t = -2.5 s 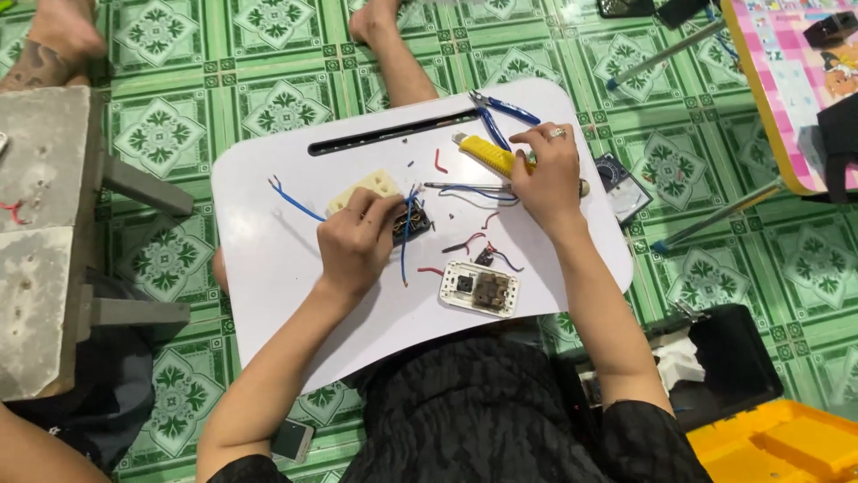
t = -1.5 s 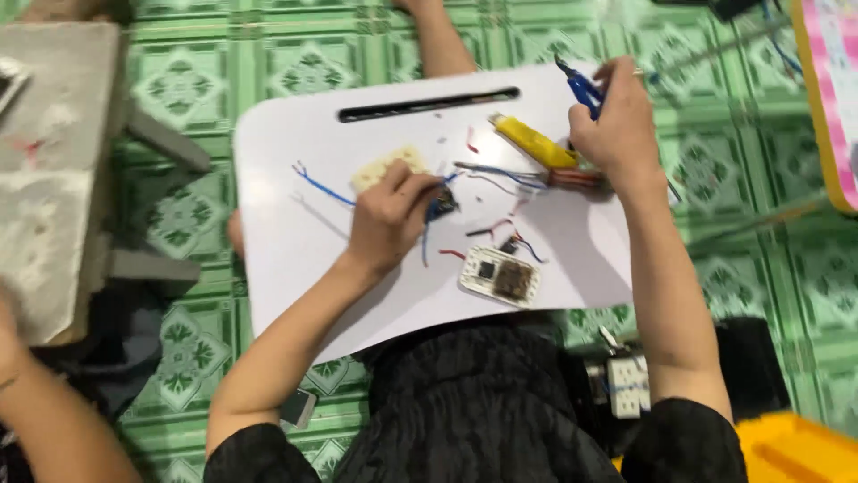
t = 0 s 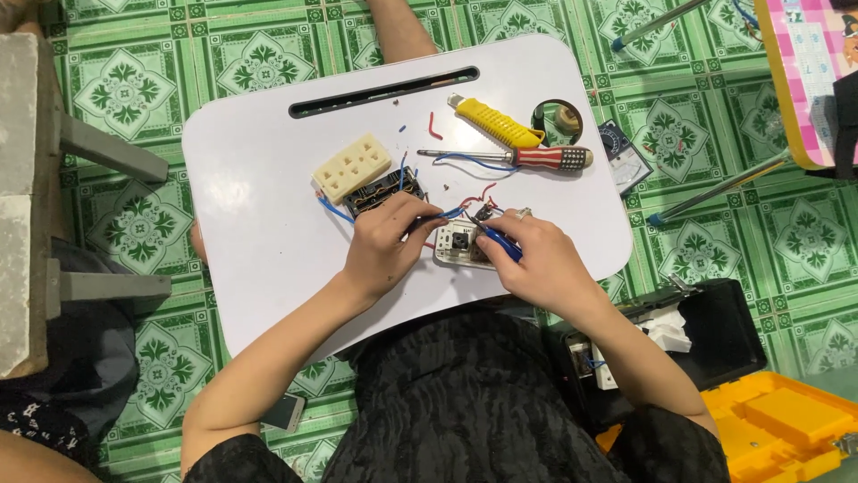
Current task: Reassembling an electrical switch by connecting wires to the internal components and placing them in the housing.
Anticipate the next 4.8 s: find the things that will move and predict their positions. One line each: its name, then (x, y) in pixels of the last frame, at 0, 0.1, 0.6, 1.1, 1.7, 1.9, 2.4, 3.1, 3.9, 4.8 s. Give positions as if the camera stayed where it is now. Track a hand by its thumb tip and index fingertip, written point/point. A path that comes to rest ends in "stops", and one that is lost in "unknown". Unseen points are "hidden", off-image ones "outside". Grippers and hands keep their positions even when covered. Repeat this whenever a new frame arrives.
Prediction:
blue-handled cutting pliers: (495, 237) (494, 237) (497, 237) (496, 229) (490, 217) stops
right hand: (483, 239)/(484, 227) (481, 238)/(482, 226) (482, 238)/(485, 225) (486, 232)/(491, 231) (484, 221)/(492, 222) (484, 222)/(491, 222) (487, 219)/(494, 224) (485, 216)/(490, 220) (483, 217)/(490, 224) (484, 214)/(503, 240)

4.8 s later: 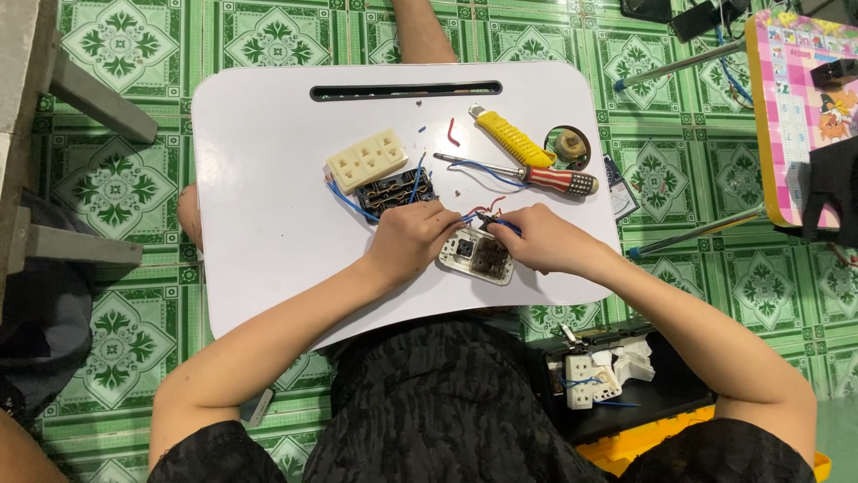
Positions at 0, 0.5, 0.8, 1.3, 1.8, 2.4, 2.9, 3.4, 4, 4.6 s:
blue-handled cutting pliers: (505, 224) (505, 223) (511, 225) (559, 138) (534, 121) (545, 120) (503, 165) (472, 196) stops
long blue two-core wire: (369, 217) (369, 218) (367, 217) (349, 198) (342, 175) (340, 185) (351, 177) stops
left hand: (461, 221)/(456, 221) (460, 220)/(457, 219) (459, 218)/(455, 220) (449, 202)/(443, 198) (440, 198)/(446, 193) (435, 205)/(435, 202) (436, 174)/(438, 177) (416, 168)/(418, 175) (420, 172)/(424, 181) (423, 174)/(427, 181)
right hand: (494, 225)/(510, 253) (496, 226)/(506, 250) (496, 227)/(509, 254) (560, 150)/(554, 141) (528, 115)/(527, 104) (541, 136)/(557, 114) (485, 169)/(478, 147) (458, 192)/(445, 167) (456, 194)/(444, 170) (452, 196)/(442, 177)

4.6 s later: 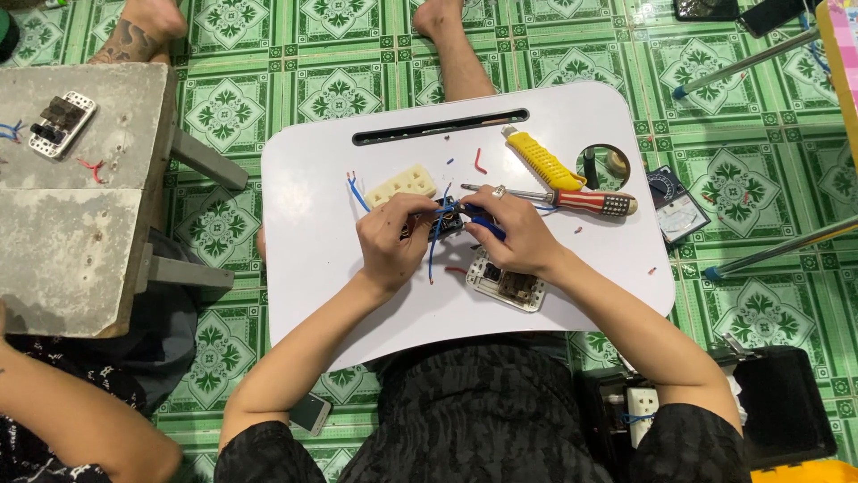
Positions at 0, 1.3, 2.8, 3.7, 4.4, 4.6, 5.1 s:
blue-handled cutting pliers: (483, 220) (481, 222) (479, 230) (471, 237) (469, 235) (472, 235) (480, 230)
long blue two-core wire: (366, 208) (371, 209) (366, 225) (366, 223) (369, 224) (369, 221) (360, 228)
left hand: (435, 203)/(438, 209) (440, 212)/(451, 228) (447, 221)/(448, 227) (451, 226)/(424, 252) (443, 225)/(417, 254) (452, 220)/(421, 246) (446, 219)/(445, 227)
right hand: (468, 222)/(460, 204) (469, 225)/(465, 209) (464, 232)/(465, 213) (461, 234)/(449, 235) (462, 233)/(449, 238) (461, 230)/(450, 235) (462, 230)/(456, 219)

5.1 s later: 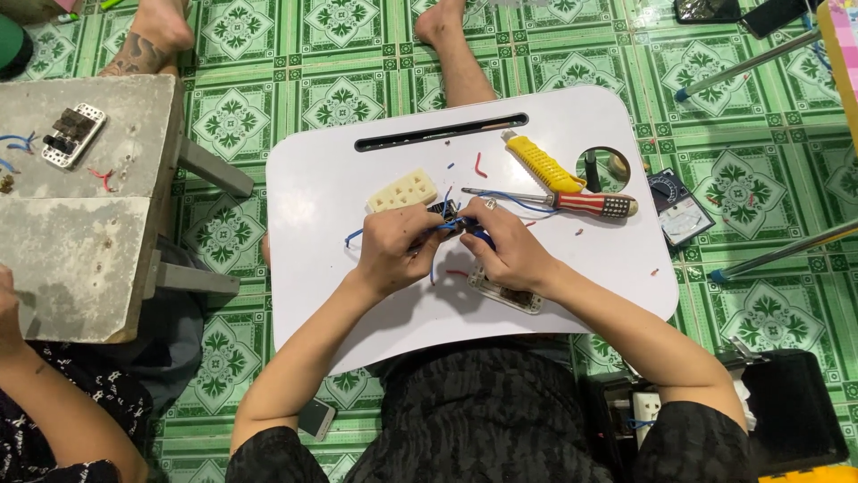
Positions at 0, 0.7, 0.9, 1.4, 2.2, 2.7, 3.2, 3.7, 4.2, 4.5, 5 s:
blue-handled cutting pliers: (479, 233) (477, 233) (479, 232) (479, 235) (478, 232) (482, 239) (481, 239) (471, 244) (470, 239) (470, 238) (494, 217)
long blue two-core wire: (359, 233) (358, 232) (360, 232) (360, 239) (358, 250) (367, 246) (372, 244) (374, 242) (370, 252) (369, 251) (355, 251)
left hand: (444, 223)/(444, 231) (440, 223)/(441, 229) (444, 221)/(443, 230) (444, 220)/(440, 230) (449, 222)/(444, 220) (451, 228)/(452, 234) (462, 240)/(447, 238) (462, 236)/(413, 256) (458, 227)/(413, 253) (458, 226)/(415, 255) (447, 215)/(412, 214)
right hand: (460, 234)/(455, 224) (462, 234)/(459, 225) (464, 232)/(459, 228) (460, 235)/(456, 222) (463, 234)/(465, 224) (465, 240)/(463, 222) (465, 244)/(461, 226) (460, 242)/(448, 238) (463, 236)/(456, 229) (463, 234)/(453, 227) (491, 230)/(482, 216)

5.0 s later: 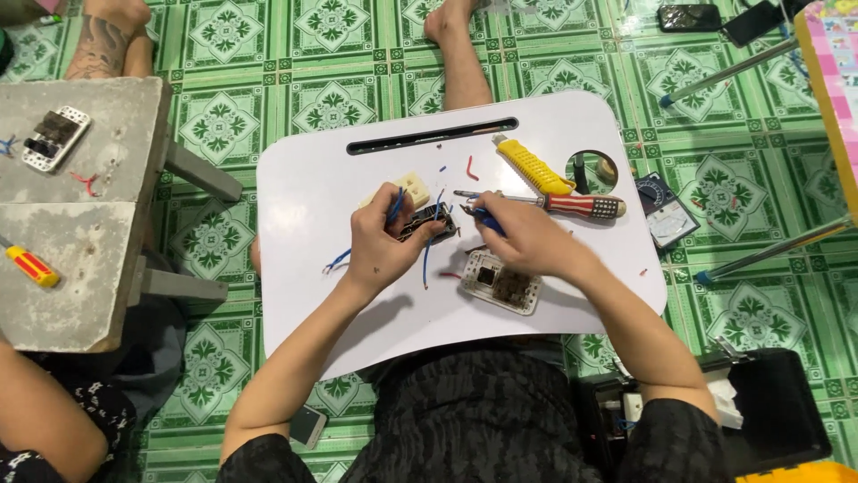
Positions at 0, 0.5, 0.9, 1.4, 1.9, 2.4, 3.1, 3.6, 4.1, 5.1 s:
blue-handled cutting pliers: (488, 220) (500, 218) (491, 226) (476, 238) (473, 238) (474, 238) (474, 237) (468, 228) stops
long blue two-core wire: (349, 254) (428, 202) (435, 217) (431, 226) (352, 264) (351, 263) (350, 262) (420, 225) (410, 259) (353, 225)
left hand: (441, 217)/(406, 217) (421, 203)/(431, 206) (442, 217)/(440, 208) (432, 219)/(435, 222) (437, 220)/(435, 230) (436, 218)/(435, 228) (431, 217)/(432, 227) (442, 221)/(437, 213) (443, 228)/(438, 217) (429, 220)/(432, 226)
right hand: (484, 233)/(476, 219) (488, 225)/(483, 199) (469, 225)/(463, 198) (458, 232)/(453, 206) (454, 233)/(451, 207) (453, 233)/(450, 206) (454, 231)/(451, 209) (460, 231)/(459, 212) (464, 236)/(462, 222) (456, 231)/(453, 226)

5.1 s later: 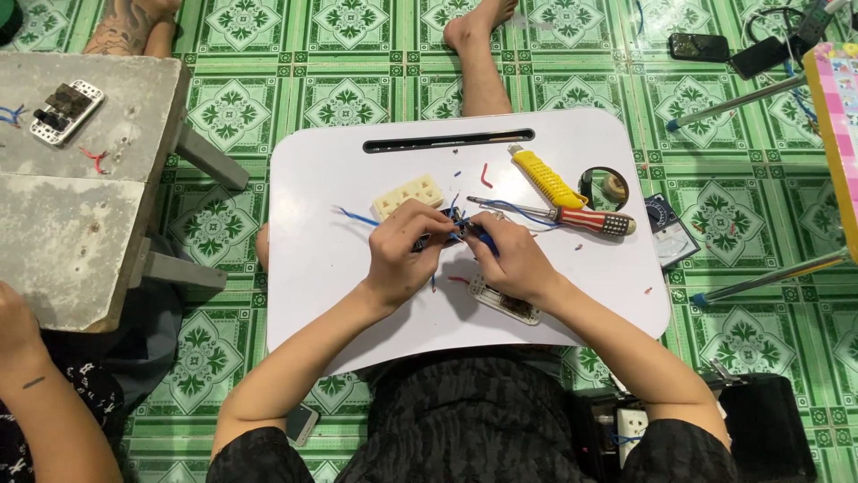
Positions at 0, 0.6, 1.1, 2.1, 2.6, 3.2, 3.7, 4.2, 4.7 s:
long blue two-core wire: (373, 223) (378, 222) (376, 233) (366, 248) stops

